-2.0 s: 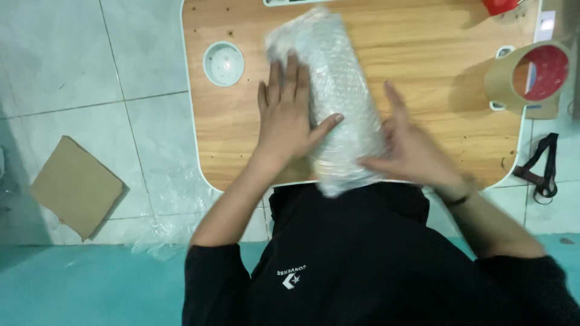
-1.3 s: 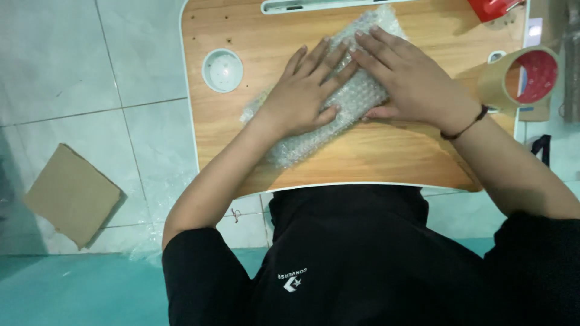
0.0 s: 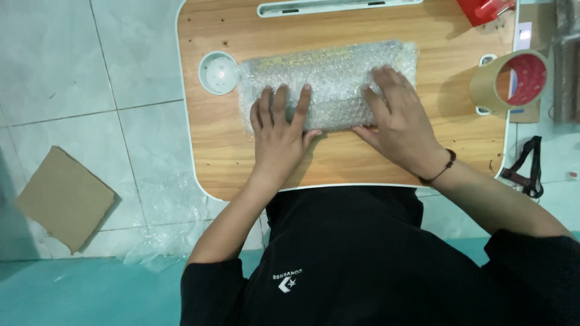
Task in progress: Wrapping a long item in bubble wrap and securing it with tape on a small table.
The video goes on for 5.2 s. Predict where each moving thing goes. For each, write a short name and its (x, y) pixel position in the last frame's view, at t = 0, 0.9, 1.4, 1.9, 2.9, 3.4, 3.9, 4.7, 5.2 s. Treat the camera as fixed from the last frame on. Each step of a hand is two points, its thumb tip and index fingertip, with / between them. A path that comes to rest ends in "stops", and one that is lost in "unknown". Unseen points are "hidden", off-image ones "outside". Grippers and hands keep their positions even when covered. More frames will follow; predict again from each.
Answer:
bubble-wrapped long item: (326, 88) (330, 89) (328, 90) (329, 84) (332, 79) (332, 72) (341, 84) (340, 56) (337, 59)
red tape dispenser: (485, 11) (485, 11) (485, 11) (485, 11) (485, 11) (494, 0) (370, 163) (363, 125) (360, 123)
left hand: (324, 129)/(306, 88) (323, 130)/(301, 88) (314, 128)/(313, 94) (319, 129)/(301, 96) (311, 136)/(295, 106) (309, 146)/(302, 126) (335, 130)/(339, 96) (331, 110)/(348, 57) (346, 133)/(351, 110)
right hand: (353, 126)/(365, 90) (346, 127)/(351, 89) (345, 127)/(349, 86) (349, 126)/(352, 90) (478, 25)/(510, 15) (494, 24)/(523, 1) (387, 176)/(381, 148) (382, 140)/(376, 108) (375, 144)/(377, 115)

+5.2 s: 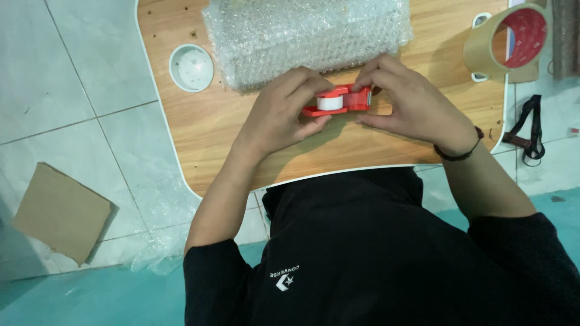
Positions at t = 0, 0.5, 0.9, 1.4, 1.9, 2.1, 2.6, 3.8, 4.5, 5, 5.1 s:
piece of clear tape: hidden hidden hidden hidden hidden hidden (368, 101) (393, 12) (378, 13) (390, 8) (390, 6)
left hand: (326, 114)/(328, 87) (326, 120)/(332, 91) (321, 121)/(326, 92) (321, 118)/(332, 87) (320, 117)/(335, 92) (319, 117)/(333, 93) (316, 116)/(333, 88) (323, 73)/(324, 16) (325, 70)/(322, 16) (329, 68)/(328, 19) (329, 68)/(327, 20)
right hand: (359, 122)/(358, 90) (353, 104)/(361, 104) (364, 103)/(369, 105) (376, 102)/(376, 104) (374, 103)/(380, 110) (373, 104)/(381, 110) (373, 106)/(378, 106) (389, 33)/(394, 9) (383, 18)/(377, 15) (394, 9)/(390, 5) (395, 8)/(390, 3)

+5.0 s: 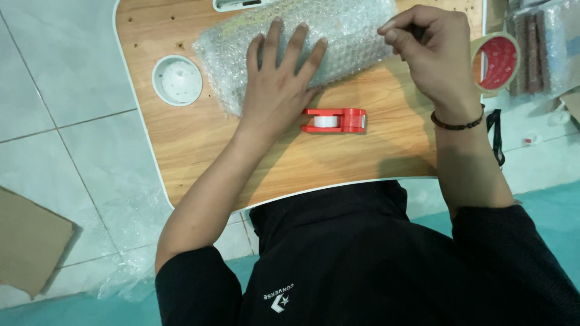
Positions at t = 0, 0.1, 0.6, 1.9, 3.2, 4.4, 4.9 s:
piece of clear tape: (382, 33) (380, 31) (377, 33) (353, 15) (363, 17) hidden hidden
left hand: (319, 85)/(322, 39) (320, 85)/(322, 40) (318, 88)/(322, 41) (318, 86)/(323, 39) (321, 82)/(323, 34) (323, 86)/(322, 34) (324, 152)/(325, 104)
right hand: (384, 34)/(382, 30) (385, 33)/(381, 28) (383, 36)/(377, 32) (360, 17)/(352, 13) (366, 18)/outside (374, 101)/(379, 79) (356, 136)/(359, 116)

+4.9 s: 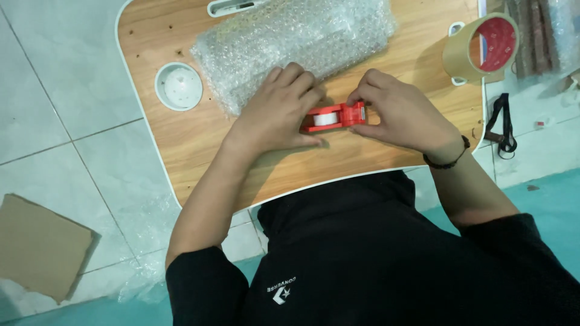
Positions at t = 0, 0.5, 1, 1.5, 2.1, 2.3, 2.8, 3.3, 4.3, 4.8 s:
bubble-wrapped long item: (295, 47) (295, 47) (295, 47) (295, 47) (295, 47) (295, 47) (295, 47) (285, 28) (284, 32) (287, 28)
piece of clear tape: hidden hidden hidden hidden hidden (368, 113) (380, 115) (332, 8) outside (316, 26)
left hand: (323, 143)/(320, 95) (325, 133)/(327, 106) (321, 126)/(327, 101) (314, 124)/(319, 100) (313, 124)/(318, 98) (315, 124)/(320, 96) (318, 125)/(321, 98) (293, 66)/(293, 38) (275, 48)/(264, 21) (278, 86)/(260, 28)
right hand: (354, 125)/(356, 105) (355, 127)/(366, 123) (367, 120)/(372, 119) (378, 118)/(379, 121) (373, 119)/(380, 119) (371, 119)/(383, 118) (381, 119)/(389, 116) (335, 8)/outside outside (321, 32)/(321, 28)

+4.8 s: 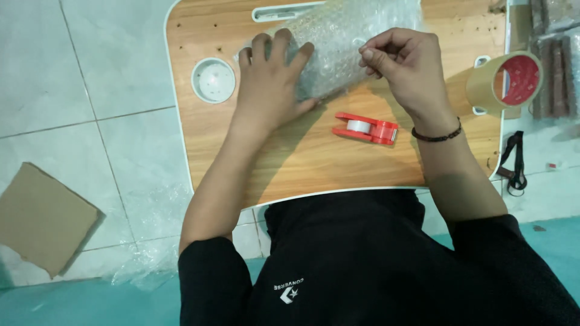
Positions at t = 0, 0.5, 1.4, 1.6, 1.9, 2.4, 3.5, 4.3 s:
bubble-wrapped long item: (333, 45) (331, 53) (325, 53) stops
piece of clear tape: (361, 47) (369, 35) (339, 39) (336, 45) (327, 53) (334, 54) (338, 53) (332, 55)
left hand: (313, 96)/(308, 42) (328, 78)/(317, 53) (322, 101)/(328, 24) stops
right hand: (364, 52)/(364, 49) (368, 36)/(367, 37) (342, 41)/(343, 45) (340, 45)/(342, 50) (332, 54)/(340, 56) (340, 56)/(354, 56) (345, 56)/(355, 49) (334, 57)/(348, 54)

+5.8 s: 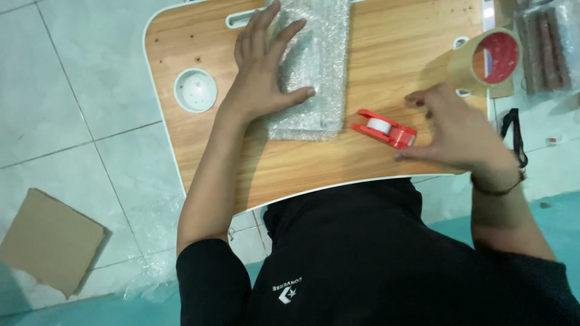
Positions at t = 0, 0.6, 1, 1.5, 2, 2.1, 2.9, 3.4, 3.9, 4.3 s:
bubble-wrapped long item: (311, 51) (300, 59) (300, 59) (300, 59) (300, 59) (300, 59) (300, 59) (296, 70) (301, 81) (299, 81)
red tape dispenser: (385, 129) (372, 115) (372, 117) (376, 117) (376, 120) (376, 120) (384, 115) (365, 128) stops
piece of clear tape: hidden hidden hidden hidden (401, 124) (402, 126) (428, 117) (353, 115) (319, 109) (320, 104)
left hand: (313, 98)/(301, 26) (350, 132)/(354, 90) (351, 124)/(362, 100) (350, 123)/(359, 102) (348, 125)/(357, 102) (348, 125)/(357, 102) (364, 141)/(366, 89) (292, 130)/(289, 75) (297, 118)/(291, 78) (297, 120)/(289, 74)
right hand: (395, 155)/(409, 101) (383, 133)/(393, 106) (390, 119)/(392, 120) (405, 127)/(409, 131) (406, 128)/(411, 136) (404, 130)/(412, 138) (432, 122)/(430, 113) (357, 119)/(356, 112) (326, 110)/(319, 108) (327, 105)/(320, 101)

